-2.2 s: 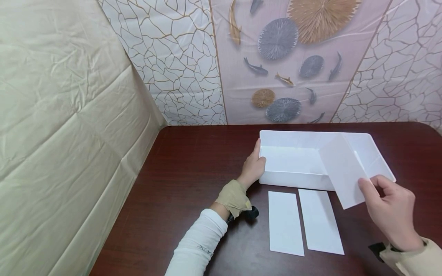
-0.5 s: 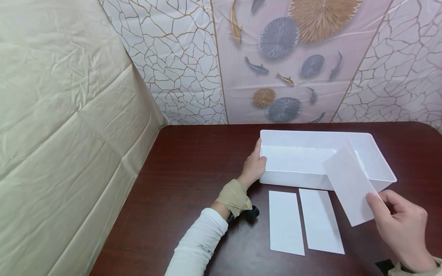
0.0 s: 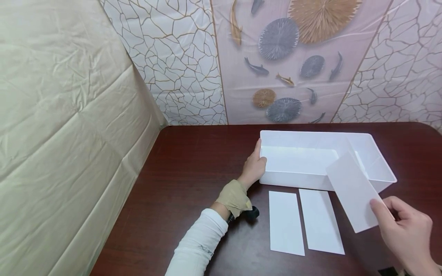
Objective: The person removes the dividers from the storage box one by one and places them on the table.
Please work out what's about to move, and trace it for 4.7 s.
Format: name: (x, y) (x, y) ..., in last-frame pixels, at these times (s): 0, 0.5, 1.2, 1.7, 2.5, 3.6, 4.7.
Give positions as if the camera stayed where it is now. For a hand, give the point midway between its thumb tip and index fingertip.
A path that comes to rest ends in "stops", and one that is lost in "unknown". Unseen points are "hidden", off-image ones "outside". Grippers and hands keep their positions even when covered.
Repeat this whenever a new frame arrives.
white plastic divider: (354, 192) (357, 197) (360, 203) (361, 208) (360, 214) (357, 218) (356, 221)
right hand: (378, 207) (382, 213) (386, 219) (385, 221) (384, 226) (381, 228) (379, 231)

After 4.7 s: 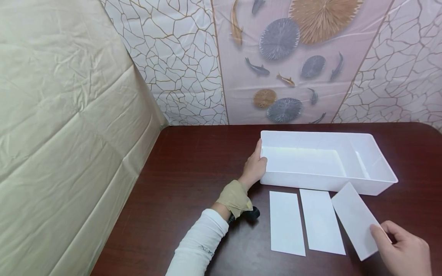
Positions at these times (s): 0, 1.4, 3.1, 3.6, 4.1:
right hand: (380, 231) (374, 240) unknown

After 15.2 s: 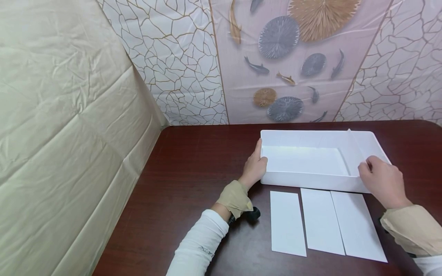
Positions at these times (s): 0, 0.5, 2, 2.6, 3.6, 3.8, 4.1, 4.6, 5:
white plastic divider: (354, 157) (355, 156) (357, 155) (358, 153) (360, 152) (360, 152) (361, 151) (362, 149) (364, 148)
right hand: (369, 168) (368, 166) (371, 162) (372, 161) (374, 159) (375, 159) (377, 157) (378, 157) (380, 155)

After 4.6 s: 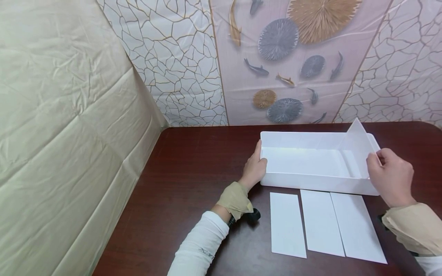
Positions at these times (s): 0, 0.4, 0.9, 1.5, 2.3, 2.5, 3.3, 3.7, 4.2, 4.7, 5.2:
white plastic divider: (361, 150) (363, 149) (364, 148) (364, 146) (364, 147) (364, 148) (365, 150) (366, 153) (368, 158) (372, 161) (373, 166)
right hand: (377, 158) (379, 156) (380, 155) (382, 154) (384, 155) (384, 156) (385, 161) (387, 164) (389, 168) (395, 173) (398, 179)

